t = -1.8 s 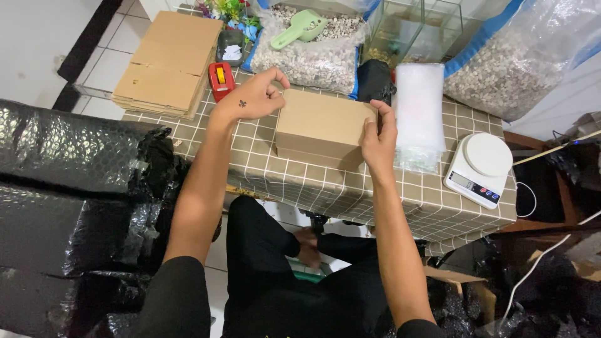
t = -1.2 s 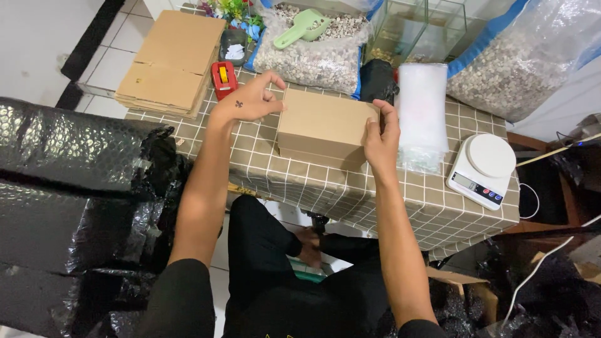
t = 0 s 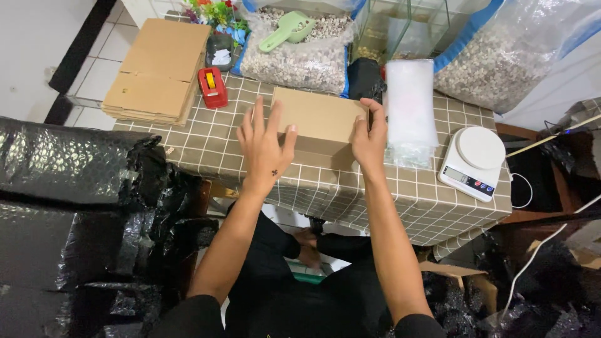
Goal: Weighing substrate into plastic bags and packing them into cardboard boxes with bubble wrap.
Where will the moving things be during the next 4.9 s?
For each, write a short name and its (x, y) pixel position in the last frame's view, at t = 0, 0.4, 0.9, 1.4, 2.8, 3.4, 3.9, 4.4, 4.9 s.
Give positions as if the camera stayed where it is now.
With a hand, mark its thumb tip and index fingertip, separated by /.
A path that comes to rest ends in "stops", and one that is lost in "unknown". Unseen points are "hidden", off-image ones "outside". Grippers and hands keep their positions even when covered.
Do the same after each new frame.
small brown cardboard box: (316, 125) (313, 127) (288, 133) stops
black bubble wrap sheet: hidden hidden hidden (400, 324) (402, 327) (396, 324) (395, 309) (385, 308) (417, 297)
black bubble wrap scrap: hidden hidden hidden hidden outside (519, 327) hidden hidden hidden
left hand: (292, 127)/(281, 105) (289, 127)/(275, 103) (354, 191)/(356, 186) (426, 280)/(427, 274) outside/(434, 315) (446, 329)/(445, 303) (403, 289)/(399, 276) (406, 287)/(409, 275) (388, 264)/(393, 220)
right hand: (363, 119)/(362, 101) (363, 118)/(362, 100) (445, 163)/(434, 147) outside outside outside outside (431, 330)/(437, 331) outside

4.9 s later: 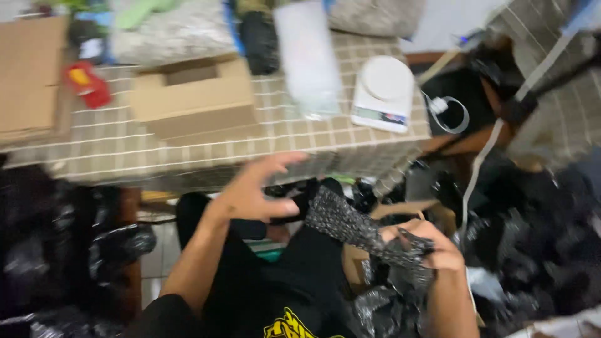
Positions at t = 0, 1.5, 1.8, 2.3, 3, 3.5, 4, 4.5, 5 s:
small brown cardboard box: (194, 101) (224, 100) (222, 99) (210, 93) (211, 91) (210, 66) (214, 90) (103, 76) (189, 75)
black bubble wrap sheet: (364, 233) (270, 163) (274, 160) (268, 163) (277, 150) (251, 160) (248, 170) (209, 152) (234, 158)
left hand: (294, 206)/(294, 162) (161, 100)/(136, 69) (158, 106)/(138, 81) (134, 112)/(105, 74) (137, 118)/(98, 79) (78, 123)/(59, 59) (103, 101)/(144, 95) outside (69, 148)/(96, 114)
right hand: (421, 269)/(410, 263) (230, 107)/(239, 76) (254, 80)/(258, 83) (244, 81)/(249, 72) (237, 74)/(251, 56) (230, 98)/(251, 48) (227, 117)/(235, 77) (174, 120)/(160, 89) (202, 72)/(191, 58)

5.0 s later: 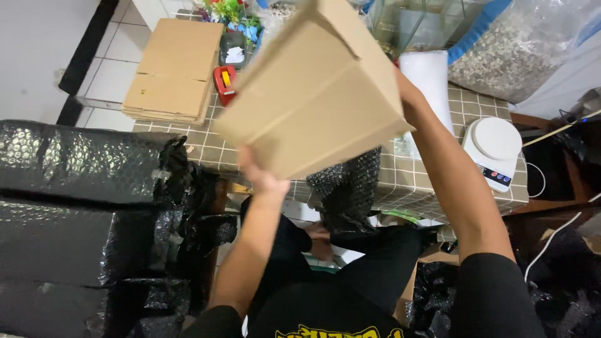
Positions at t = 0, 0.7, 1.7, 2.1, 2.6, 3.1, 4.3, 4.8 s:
small brown cardboard box: (312, 94) (321, 91) (308, 81) (312, 93) (317, 89) (340, 103) stops
black bubble wrap sheet: (346, 178) (360, 189) (333, 179) (326, 185) (331, 169) stops
left hand: (242, 145)/(258, 118) (271, 111)/(284, 104) (241, 104)/(259, 87) (268, 102)/(279, 94) (297, 116)/(281, 97) (326, 153)/(302, 104) (307, 135)/(302, 85) (326, 131)/(310, 82)
right hand: (348, 100)/(343, 86) (394, 123)/(387, 113) (352, 92)/(353, 87) (342, 148)/(349, 129) (385, 134)/(372, 119) (367, 129)/(395, 112) (360, 142)/(389, 124) (359, 140)/(382, 117)

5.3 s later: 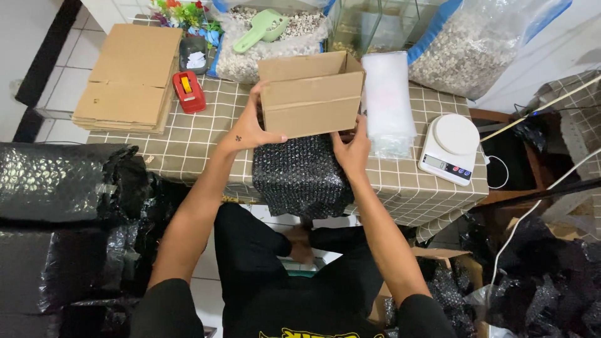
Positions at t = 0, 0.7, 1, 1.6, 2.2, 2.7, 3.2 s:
small brown cardboard box: (311, 96) (299, 95) (316, 103) (301, 100) (303, 107) (305, 104) (297, 107)
black bubble wrap sheet: (301, 170) (302, 169) (302, 171) (298, 171) (300, 174) (304, 178) (278, 183)
left hand: (289, 138)/(270, 78) (278, 136)/(261, 86) (289, 148)/(279, 86) (273, 141)/(260, 85) (276, 145)/(269, 87) (279, 144)/(256, 86) outside
right hand: (333, 128)/(351, 115) (328, 140)/(330, 145) (330, 137)/(332, 128) (320, 142)/(326, 137) (324, 170)/(324, 151) (306, 165)/(306, 150) (298, 156)/(302, 146)

